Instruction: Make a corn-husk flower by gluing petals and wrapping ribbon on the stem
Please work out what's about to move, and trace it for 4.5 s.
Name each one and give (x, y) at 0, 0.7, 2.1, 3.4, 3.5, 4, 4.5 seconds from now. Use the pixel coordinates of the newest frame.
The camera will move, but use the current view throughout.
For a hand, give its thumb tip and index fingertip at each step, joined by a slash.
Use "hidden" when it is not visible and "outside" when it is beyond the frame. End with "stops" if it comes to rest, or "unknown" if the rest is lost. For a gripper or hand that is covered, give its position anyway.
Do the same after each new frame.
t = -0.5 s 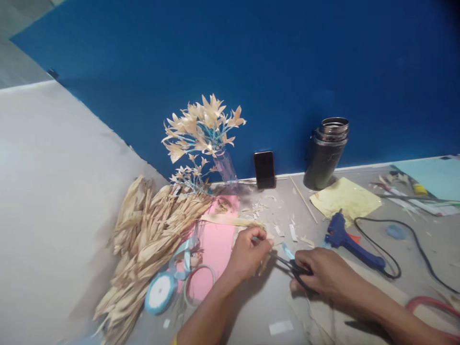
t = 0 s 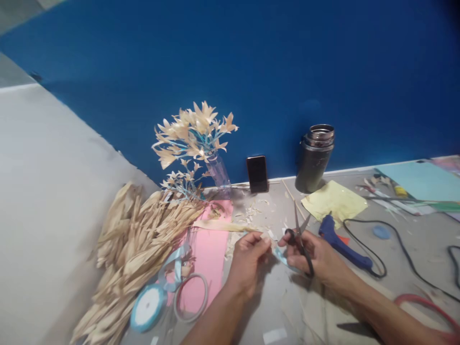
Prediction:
black-handled scissors: (298, 238) (304, 240) (302, 246) (280, 262) stops
thin stem with light blue ribbon: (277, 249) (284, 256) (282, 254) (270, 254) stops
left hand: (271, 238)/(267, 244) (277, 243)/(279, 255) (278, 244)/(282, 258) (267, 245)/(263, 249) stops
right hand: (284, 258)/(285, 247) (289, 257)/(293, 250) (286, 257)/(290, 252) (272, 280)/(292, 284) stops

